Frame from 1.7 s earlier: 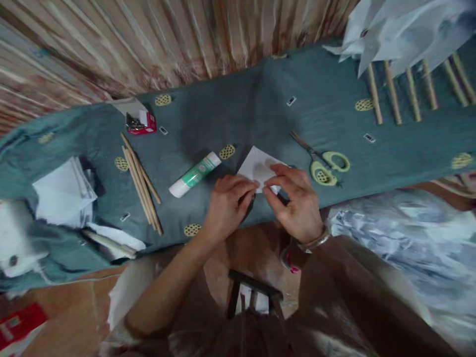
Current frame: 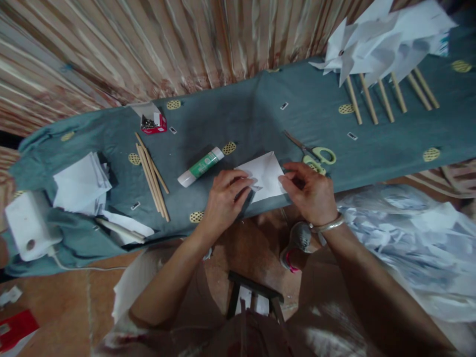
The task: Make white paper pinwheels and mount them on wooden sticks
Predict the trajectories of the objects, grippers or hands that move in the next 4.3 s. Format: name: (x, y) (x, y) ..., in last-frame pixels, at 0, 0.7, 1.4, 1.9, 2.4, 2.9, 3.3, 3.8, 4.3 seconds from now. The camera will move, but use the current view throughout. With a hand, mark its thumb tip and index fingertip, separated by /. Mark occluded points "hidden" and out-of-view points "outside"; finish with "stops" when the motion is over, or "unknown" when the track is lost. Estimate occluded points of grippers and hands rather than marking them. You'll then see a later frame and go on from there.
left hand: (249, 189)/(254, 182) (252, 184)/(254, 182) (253, 181)/(254, 176) (260, 192)/(259, 179) (263, 195)/(264, 193) (254, 199)/(255, 199) (259, 202)/(263, 195) (259, 204)/(264, 201) (258, 203)/(264, 201)
right hand: (281, 177)/(282, 168) (279, 189)/(268, 185) (277, 189)/(267, 185) (279, 191)/(274, 175) (284, 193)/(274, 179) (274, 198)/(271, 194) (267, 190)/(265, 192) stops

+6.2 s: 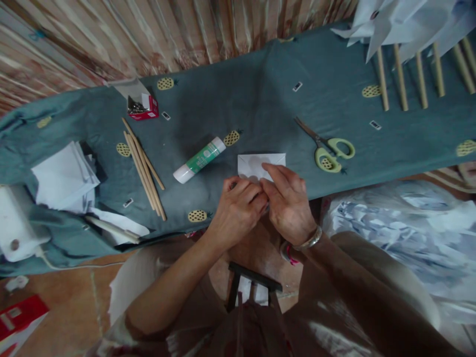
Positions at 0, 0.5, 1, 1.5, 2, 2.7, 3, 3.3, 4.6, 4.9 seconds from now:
white paper pinwheel: (260, 168) (267, 173) (265, 174) (264, 175) (264, 178) (263, 178) stops
left hand: (266, 200)/(265, 199) (257, 193)/(261, 191) (267, 205)/(267, 196) (259, 202)/(260, 202) (257, 202)/(262, 201) (259, 208)/(265, 204) stops
right hand: (264, 192)/(252, 183) (284, 168)/(276, 152) (285, 176)/(280, 167) (283, 200)/(278, 190) (285, 201)/(279, 188) (272, 189)/(266, 189) (268, 187)/(266, 190) (266, 187)/(266, 189) stops

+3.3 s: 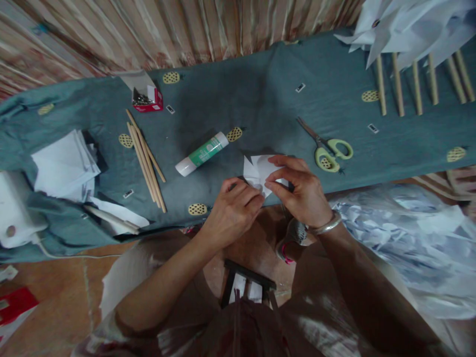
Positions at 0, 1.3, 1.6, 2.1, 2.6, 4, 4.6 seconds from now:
right hand: (267, 183)/(267, 185) (264, 183)/(267, 183) (264, 183)/(266, 183) (264, 184)/(266, 185) (264, 183)/(264, 185) (275, 192)/(259, 182) (278, 192)/(261, 182)

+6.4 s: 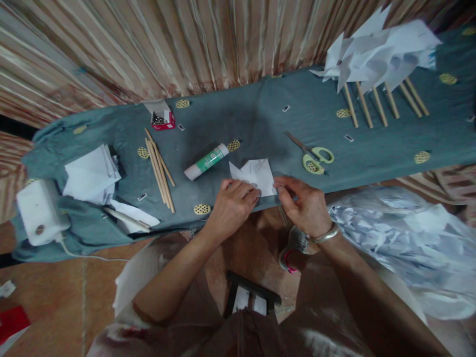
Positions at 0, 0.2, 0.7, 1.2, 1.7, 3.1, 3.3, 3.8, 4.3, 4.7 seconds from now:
left hand: (258, 197)/(259, 195) (254, 196)/(255, 195) (256, 204)/(255, 204) (255, 196)/(256, 195) (257, 199)/(258, 193) stops
right hand: (280, 189)/(272, 182) (288, 188)/(275, 182) (267, 202)/(263, 198) (265, 194)/(261, 190) (272, 205)/(265, 198) (264, 185)/(264, 189) (264, 185)/(264, 188) (263, 185)/(265, 185) (264, 185)/(261, 182) (264, 187)/(259, 185)

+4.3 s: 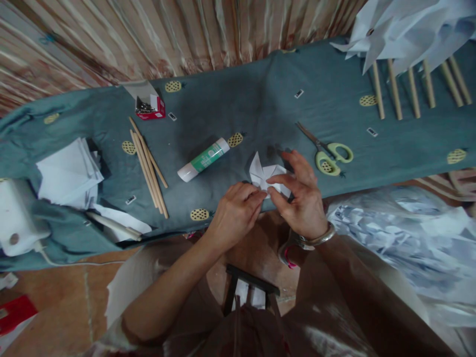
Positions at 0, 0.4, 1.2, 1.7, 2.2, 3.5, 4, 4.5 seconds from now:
white paper pinwheel: (266, 178) (265, 178) (260, 177) (259, 180) (255, 183) (250, 182) (254, 196) (259, 194)
left hand: (261, 202)/(266, 196) (261, 202)/(266, 196) (242, 188)/(241, 173) (246, 181)/(251, 182) (258, 191)/(251, 177) (245, 188)/(239, 168) (258, 201)/(252, 174) (265, 201)/(256, 173)
right hand: (271, 188)/(267, 185) (271, 190)/(265, 188) (270, 191)/(262, 189) (269, 192)/(258, 190) (255, 217)/(251, 191) (293, 197)/(289, 182) (279, 218)/(272, 216) (270, 210)/(266, 212)

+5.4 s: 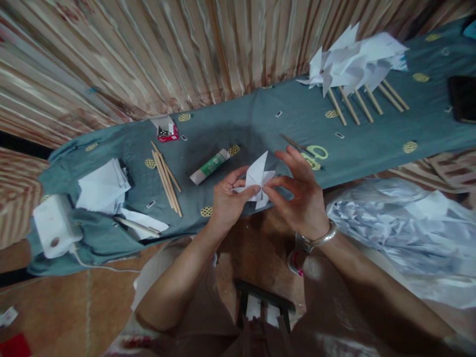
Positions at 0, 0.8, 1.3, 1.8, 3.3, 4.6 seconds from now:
white paper pinwheel: (258, 182) (260, 185) (258, 186) (250, 171) (229, 183) (191, 183)
left hand: (265, 187)/(253, 169) (264, 191)/(255, 171) (263, 189)/(253, 171) (249, 173)/(240, 162) (231, 184)/(226, 165) (189, 186)/(188, 172)
right hand: (266, 188)/(266, 193) (265, 189)/(268, 194) (263, 189)/(267, 193) (268, 176)/(270, 154) (227, 186)/(236, 163) (213, 181)/(220, 165)

